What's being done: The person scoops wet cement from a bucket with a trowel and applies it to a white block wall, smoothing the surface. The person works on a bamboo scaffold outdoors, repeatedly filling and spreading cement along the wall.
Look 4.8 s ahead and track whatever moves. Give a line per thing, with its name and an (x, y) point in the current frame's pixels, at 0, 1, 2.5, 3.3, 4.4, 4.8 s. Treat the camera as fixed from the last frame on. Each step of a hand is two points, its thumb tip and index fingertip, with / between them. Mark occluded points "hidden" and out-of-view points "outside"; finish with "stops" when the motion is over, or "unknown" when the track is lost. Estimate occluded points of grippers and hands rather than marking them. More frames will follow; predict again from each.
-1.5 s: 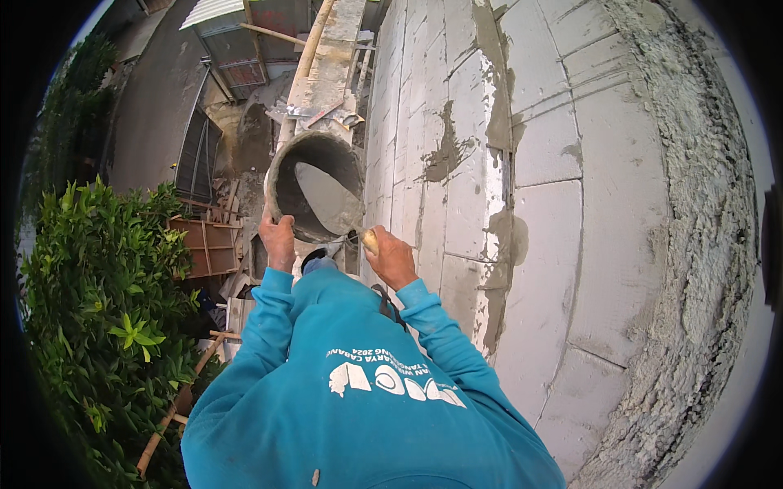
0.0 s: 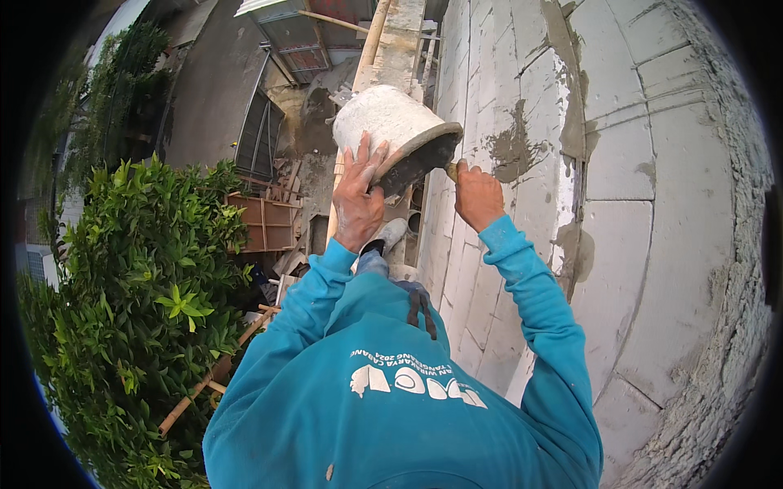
white cement bucket: (394, 137) (283, 220) (411, 162) (325, 161) (421, 103) (439, 94)
pointed trowel with wooden handle: (445, 165) (430, 180) (402, 201) (548, 146) (471, 136) (470, 128)
left hand: (372, 188)/(387, 144) (274, 248)/(260, 236) (370, 187)/(372, 148) (306, 184)/(291, 168) (390, 108)/(402, 79) (406, 104)/(424, 75)
right hand: (465, 189)/(463, 168) (447, 184)/(447, 188) (417, 230)/(421, 215) (543, 180)/(545, 177) (475, 184)/(485, 158) (467, 164)/(483, 147)

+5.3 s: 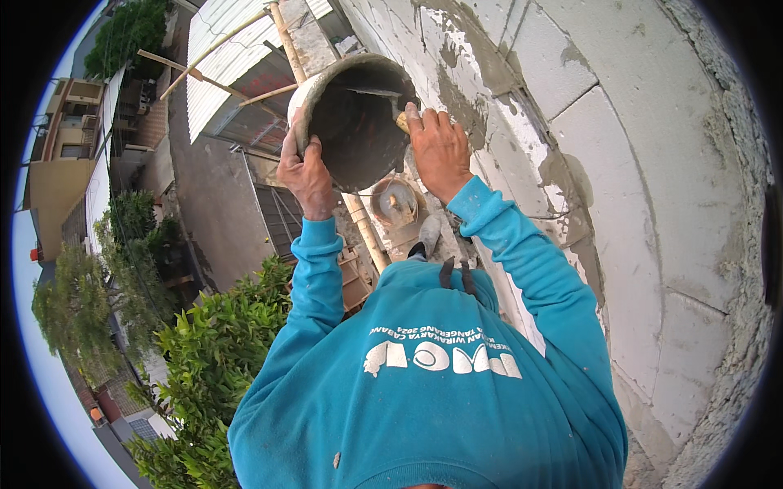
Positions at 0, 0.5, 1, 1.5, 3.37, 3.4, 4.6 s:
white cement bucket: (352, 121) (343, 116) (354, 120) (358, 141) (308, 177) (310, 176) (318, 276)
pointed trowel with wooden handle: (389, 103) (387, 119) (418, 124) (393, 185) (383, 174) (390, 174) (479, 123)
left hand: (313, 139)/(300, 117) (311, 136)/(298, 111) (336, 143)/(334, 113) (329, 162)/(326, 129) (322, 208)/(313, 179) (326, 208)/(318, 178) (305, 298)/(289, 295)
right hand: (422, 138)/(412, 110) (422, 147)/(409, 124) (438, 137)/(440, 128) (412, 201)/(413, 184) (412, 180)/(400, 164) (416, 184)/(405, 167) (493, 148)/(495, 152)

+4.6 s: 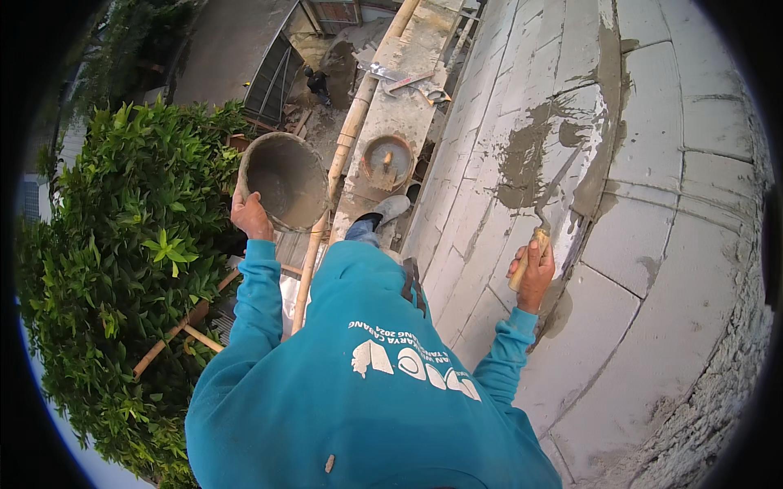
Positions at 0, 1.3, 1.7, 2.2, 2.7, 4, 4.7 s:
white cement bucket: (284, 182) (425, 220) (451, 217) (436, 260) (417, 326) (303, 312) (310, 363)
pointed trowel with wooden handle: (543, 210) (519, 267) (512, 211) (455, 241) (426, 285) (274, 335) (281, 363)
left hand: (256, 194)/(243, 178) (389, 203)/(391, 176) (376, 213)/(391, 188) (398, 159)/(405, 149) (449, 177)/(453, 174) (438, 395)/(452, 404) (385, 451)/(397, 453)
right hand: (534, 240)/(529, 238) (457, 276)/(466, 275) (463, 241)/(473, 238) (426, 276)/(439, 275) (384, 317)/(402, 315) (280, 304)/(272, 305) (286, 341)/(278, 341)

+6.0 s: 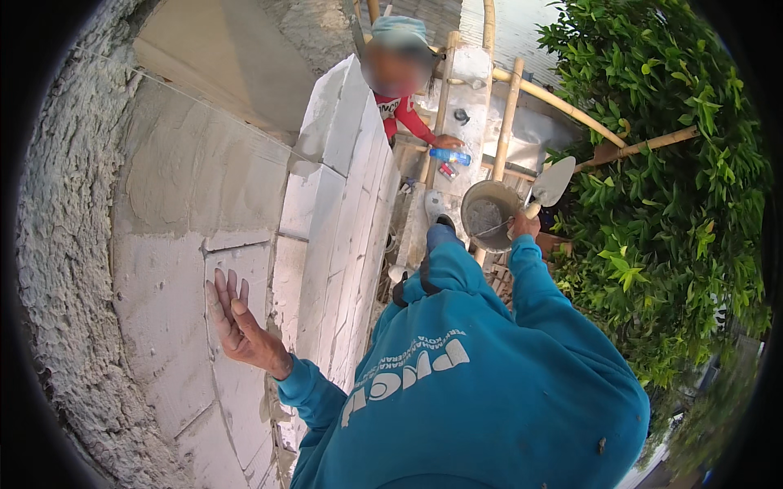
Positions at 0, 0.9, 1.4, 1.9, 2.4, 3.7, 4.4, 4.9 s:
white cement bucket: (492, 215) (459, 149) (448, 146) (461, 111) (461, 111) hidden hidden hidden
pointed trowel with wooden handle: (547, 191) (496, 118) (483, 118) (499, 117) (504, 144) (328, 124) (306, 124) (405, 125)
right hand: (518, 210)/(519, 212) (475, 158)/(478, 165) (465, 158)/(472, 159) (480, 152)/(482, 156) (489, 180)/(489, 185) (401, 110)/(384, 97) (347, 109)/(332, 103) (449, 127)/(448, 119)

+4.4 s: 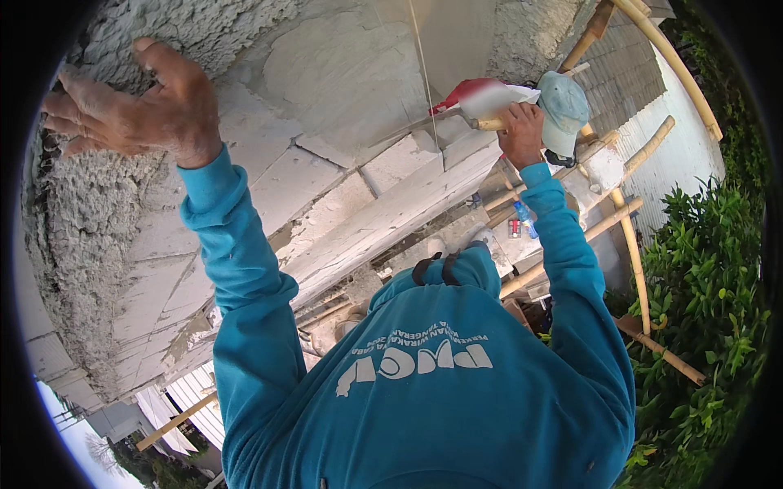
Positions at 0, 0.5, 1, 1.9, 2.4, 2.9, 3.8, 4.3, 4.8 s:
pointed trowel with wooden handle: (471, 120) (525, 178) (376, 264) (333, 347) (341, 339) (329, 344) (329, 344) (345, 344) (378, 296)
orange-brown water bucket: (351, 337) (351, 337) (351, 337) (351, 337) (351, 337) (351, 337) (350, 336) (351, 322) (393, 270)
right hand: (501, 128)/(495, 113) (550, 207)/(555, 200) (450, 221)/(445, 210) (362, 329)/(362, 319) (369, 316)/(371, 303) (360, 314)/(371, 311) (356, 326)/(360, 326) (357, 323)/(359, 322) (406, 256)/(412, 259)

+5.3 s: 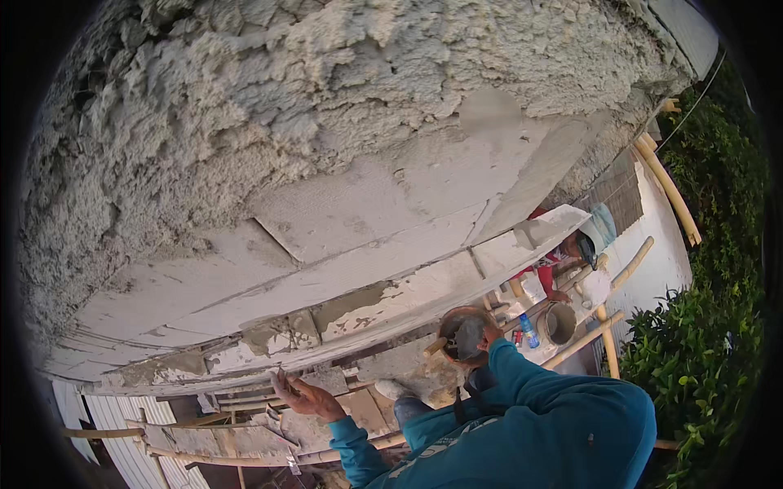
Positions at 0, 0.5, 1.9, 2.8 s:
pointed trowel with wooden handle: (449, 344) (483, 331) (518, 316) (535, 309)
orange-brown water bucket: (467, 335) (497, 339) (522, 320) (537, 302)
left hand: (288, 378)/(274, 372) (239, 287)/(185, 283) (224, 194)/(188, 209) (177, 229)/(154, 243)
right hand: (485, 325)/(484, 332) (501, 327)/(497, 334) (523, 312)/(523, 318) (538, 312)/(539, 309)

